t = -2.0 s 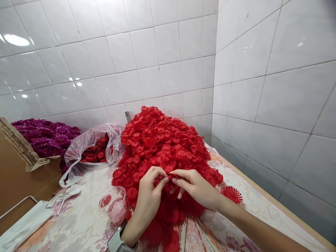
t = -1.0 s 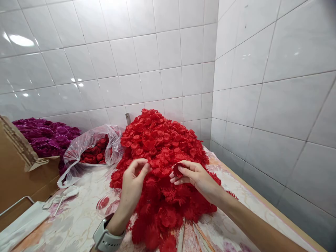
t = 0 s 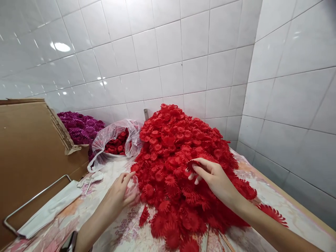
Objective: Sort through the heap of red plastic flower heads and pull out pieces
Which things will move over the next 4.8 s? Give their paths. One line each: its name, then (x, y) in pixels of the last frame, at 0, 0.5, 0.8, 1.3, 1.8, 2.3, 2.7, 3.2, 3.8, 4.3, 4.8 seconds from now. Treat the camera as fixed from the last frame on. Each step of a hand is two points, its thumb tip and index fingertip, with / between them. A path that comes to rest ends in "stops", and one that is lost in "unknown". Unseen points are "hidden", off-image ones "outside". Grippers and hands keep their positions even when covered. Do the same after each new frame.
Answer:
clear plastic cup: (131, 190) (129, 186) stops
red plastic flower head: (192, 166) (192, 168) (192, 171) (186, 173) hidden hidden hidden hidden hidden hidden hidden
left hand: (135, 189)/(137, 176) (154, 169)/(153, 161) (187, 173)/(189, 172) (177, 177)/(183, 179) (158, 163)/(164, 158) (182, 187)/(187, 184) (184, 189)/(188, 184) (182, 188)/(188, 185) (183, 188)/(187, 186) (184, 188)/(187, 188) (183, 187)/(187, 189)
right hand: (191, 165)/(188, 167) (191, 166)/(187, 167) (188, 172)/(191, 179) (195, 173)/(183, 174) (205, 159)/(197, 156) (197, 186)/(183, 182) (195, 186)/(184, 185) (195, 187)/(183, 185) stops

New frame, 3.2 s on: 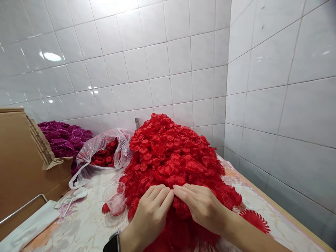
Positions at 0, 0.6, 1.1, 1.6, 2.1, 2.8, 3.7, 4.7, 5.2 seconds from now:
left hand: (170, 200)/(176, 196) (171, 199)/(176, 198) (172, 200)/(177, 199) (171, 199)/(176, 201) (172, 199)/(175, 203) stops

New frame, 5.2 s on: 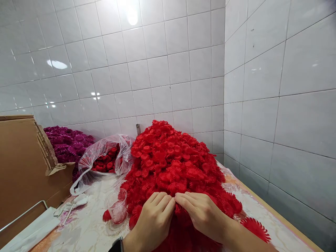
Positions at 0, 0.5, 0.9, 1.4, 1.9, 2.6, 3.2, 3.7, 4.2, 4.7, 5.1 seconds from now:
left hand: (174, 206)/(177, 210) (172, 206)/(176, 211) (172, 207)/(175, 213) (171, 207)/(175, 213) (172, 207)/(175, 213) (171, 206)/(175, 212) (173, 195)/(170, 208) (174, 196)/(172, 210) (174, 195)/(174, 208) (174, 201)/(177, 197) (175, 203)/(182, 201)
right hand: (185, 203)/(174, 206) (184, 204)/(174, 208) (183, 205)/(173, 208) (182, 205)/(174, 209) (182, 205)/(174, 209) (182, 206)/(175, 210) (177, 192)/(178, 201) (177, 193)/(179, 201) (176, 196)/(176, 200) (180, 194)/(186, 207) (181, 200)/(177, 208)

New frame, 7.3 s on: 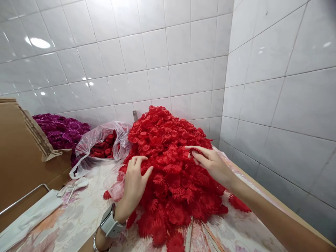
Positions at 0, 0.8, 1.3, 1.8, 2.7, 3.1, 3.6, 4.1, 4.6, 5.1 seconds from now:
red plastic flower head: (193, 153) (177, 179) hidden hidden hidden hidden hidden hidden hidden hidden
red plastic flower head: hidden hidden (195, 153) (169, 178) (173, 179) (173, 180) (174, 180) (175, 181) (170, 183) (164, 181)
red plastic flower head: hidden hidden hidden hidden hidden hidden hidden (183, 176) (191, 167) (186, 161)
left hand: (150, 165)/(149, 161) (175, 186)/(175, 183) (150, 165)/(152, 166) (176, 181)/(178, 172) (174, 176)/(173, 190) (175, 177)/(171, 189) (175, 177)/(177, 190) (179, 183)/(183, 193) (173, 181)/(181, 183) (170, 173)/(165, 191)
right hand: (193, 151)/(185, 149) (172, 179)/(177, 191) (194, 154)/(186, 148) (171, 177)/(164, 162) (173, 185)/(170, 175) (180, 174)/(176, 170) (175, 186)/(171, 177) (183, 173)/(180, 166) (189, 163)/(190, 162) (190, 164)/(185, 159)

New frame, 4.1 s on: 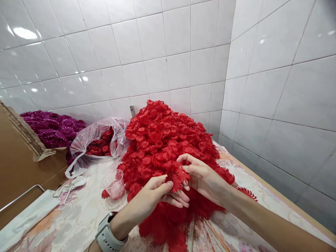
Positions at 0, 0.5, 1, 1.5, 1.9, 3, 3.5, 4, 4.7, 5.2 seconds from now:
red plastic flower head: (175, 179) (170, 181) (163, 179) (171, 178) (172, 181) (172, 178) (171, 175) (175, 170) (181, 173) (176, 176)
red plastic flower head: (183, 173) (192, 163) (186, 158) hidden hidden hidden hidden hidden hidden hidden
left hand: (180, 181)/(184, 191) (173, 180)/(182, 181) (170, 171)/(165, 189) (174, 177)/(173, 194) (173, 181)/(171, 197) (175, 176)/(174, 188) (174, 175)/(167, 199) (160, 165)/(169, 175) (159, 164)/(167, 172) (176, 182)/(174, 174)
right hand: (183, 170)/(181, 163) (190, 160)/(191, 159) (191, 160)/(185, 155) (173, 184)/(169, 174) (181, 168)/(179, 161) (178, 171)/(175, 164) (174, 180)/(172, 168) (179, 168)/(184, 170) (176, 169)/(168, 168) (173, 174)/(179, 189)

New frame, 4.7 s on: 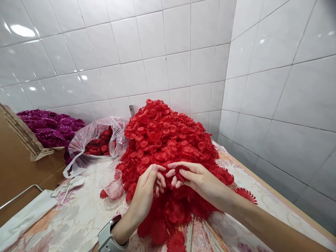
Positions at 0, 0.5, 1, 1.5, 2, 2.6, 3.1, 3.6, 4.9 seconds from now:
red plastic flower head: hidden hidden (192, 154) (180, 166) (174, 174) hidden hidden hidden hidden
red plastic flower head: hidden hidden hidden hidden hidden (204, 144) (180, 167) (175, 177) (174, 177)
left hand: (158, 164)/(166, 172) (175, 183)/(174, 175) (153, 164)/(154, 170) (165, 175)/(168, 169) (170, 180)/(174, 175) (149, 163)/(149, 165) (161, 173)/(165, 167) (174, 183)/(175, 180) (170, 180)/(174, 179)
right hand: (176, 170)/(167, 168) (172, 174)/(178, 190) (193, 156)/(183, 153) (175, 165)/(179, 176) (169, 178)/(170, 187) (200, 145)/(194, 144) (178, 165)/(177, 173) (174, 172)/(178, 190) (171, 179)/(175, 192)

